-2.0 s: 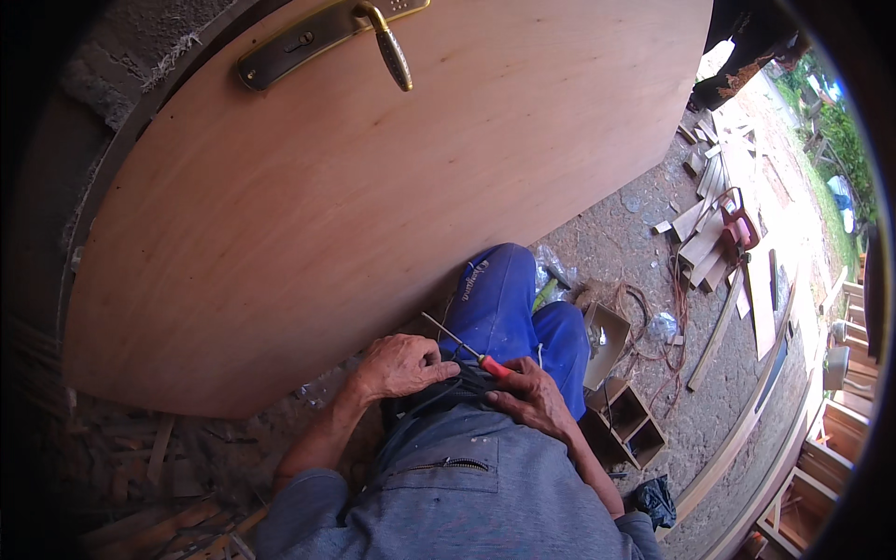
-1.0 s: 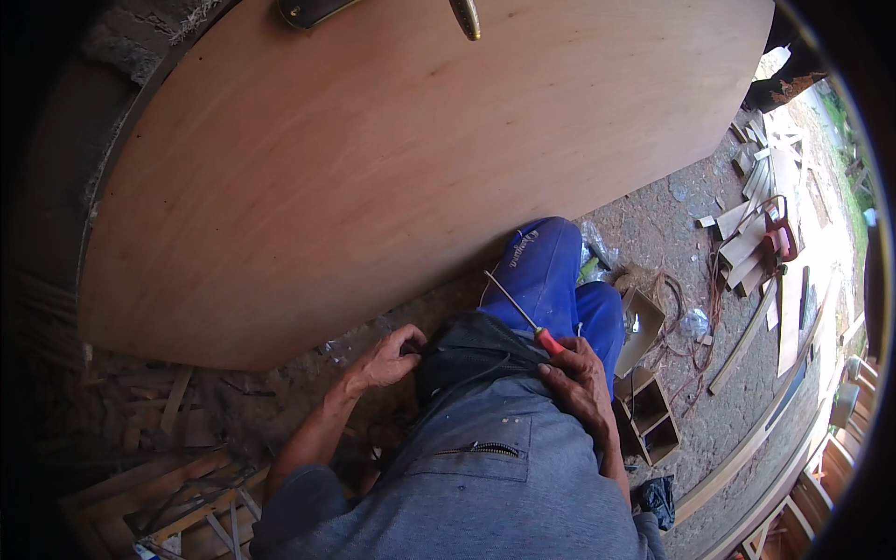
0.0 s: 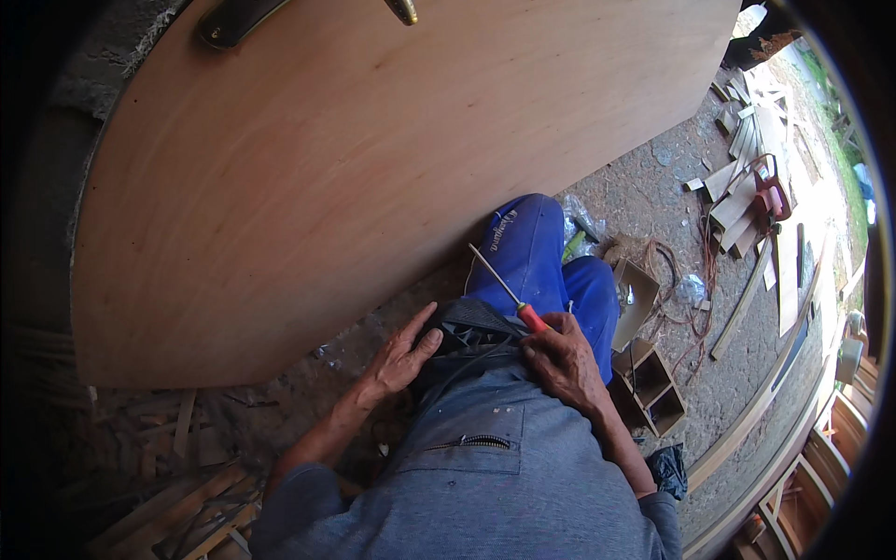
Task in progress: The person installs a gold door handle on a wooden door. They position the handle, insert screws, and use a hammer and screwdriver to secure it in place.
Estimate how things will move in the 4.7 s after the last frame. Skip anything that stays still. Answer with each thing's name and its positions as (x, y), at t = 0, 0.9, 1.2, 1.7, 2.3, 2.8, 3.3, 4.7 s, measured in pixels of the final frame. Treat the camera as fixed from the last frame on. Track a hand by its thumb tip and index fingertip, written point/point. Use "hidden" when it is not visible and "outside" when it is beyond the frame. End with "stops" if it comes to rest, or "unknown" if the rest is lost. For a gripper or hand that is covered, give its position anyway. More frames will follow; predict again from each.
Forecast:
red-handled screwdriver: (522, 308) (520, 295) (518, 295) (533, 286) (560, 264) (561, 245) (516, 188) (344, 106)
left hand: (440, 333)/(433, 305) (384, 379)/(398, 366) (399, 351)/(398, 345) (494, 317)/(490, 311) (527, 349)/(528, 338) (283, 105)/(226, 50) (278, 50)/(218, 13) (287, 30)/outside
right hand: (525, 358)/(526, 343) (513, 353)/(520, 322) (511, 350)/(519, 322) (529, 331)/(533, 314) (566, 297)/(562, 290) (568, 280)/(577, 254) (546, 276)/(547, 212) (470, 224)/(322, 130)

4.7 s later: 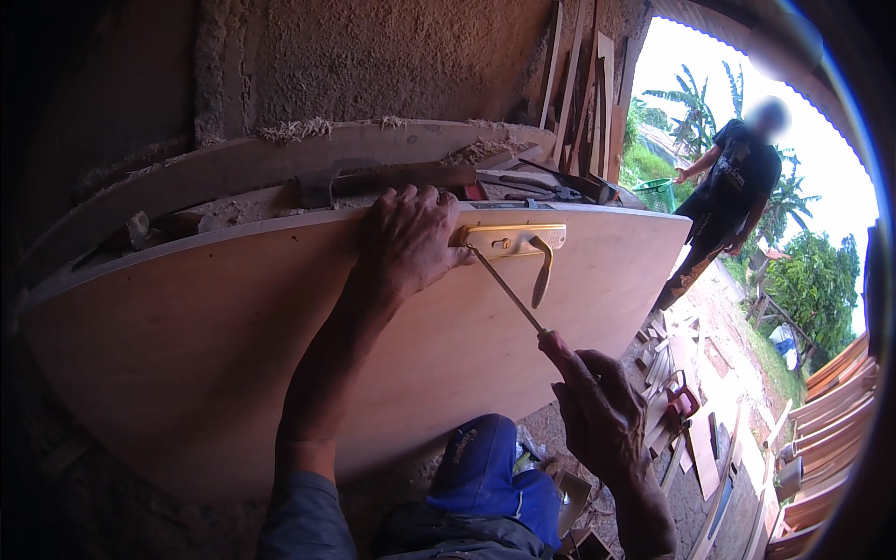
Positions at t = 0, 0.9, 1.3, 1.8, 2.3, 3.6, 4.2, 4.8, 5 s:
red-handled screwdriver: (543, 335) (551, 326) (569, 324) (565, 324) (561, 318) (553, 319) (549, 314) stops
right hand: (565, 391)/(557, 342) (589, 373)/(569, 341) (586, 371)/(587, 321) (584, 347)/(587, 320) (577, 346)/(576, 317) (567, 350)/(573, 320) (571, 344)/(571, 320) (581, 348)/(574, 319) (571, 338)/(572, 311)

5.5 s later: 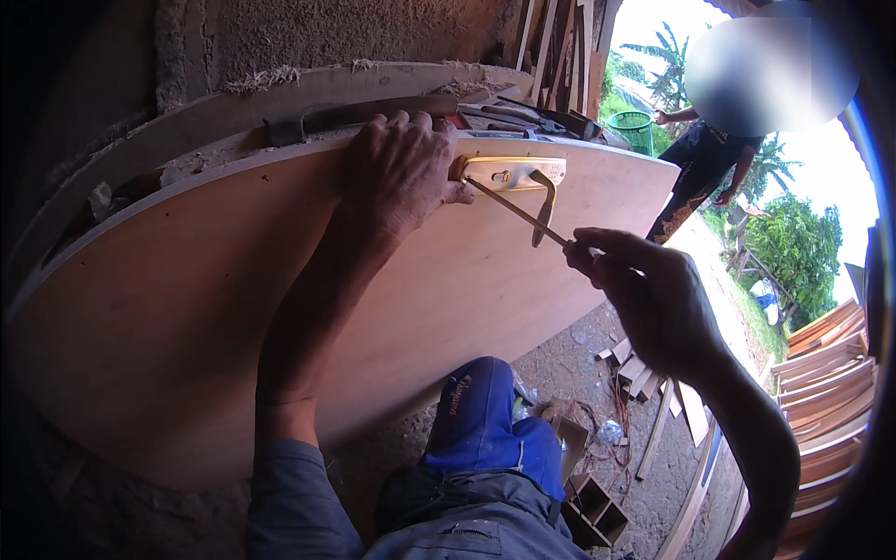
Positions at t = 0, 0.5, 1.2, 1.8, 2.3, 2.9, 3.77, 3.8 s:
red-handled screwdriver: (568, 246) (565, 246) (559, 249) (561, 240) (567, 242) (561, 245) (537, 244) (538, 243)
left hand: (465, 203)/(427, 143) (462, 200)/(427, 139) (461, 203)/(426, 138) (461, 201)/(425, 143) (461, 207)/(427, 140) (449, 203)/(421, 135) stops
right hand: (599, 271)/(587, 234) (596, 259)/(582, 233) (580, 278)/(570, 255) (582, 276)/(581, 246) (591, 282)/(589, 234) (559, 292)/(565, 254) (559, 267)/(552, 241) (563, 271)/(557, 242)

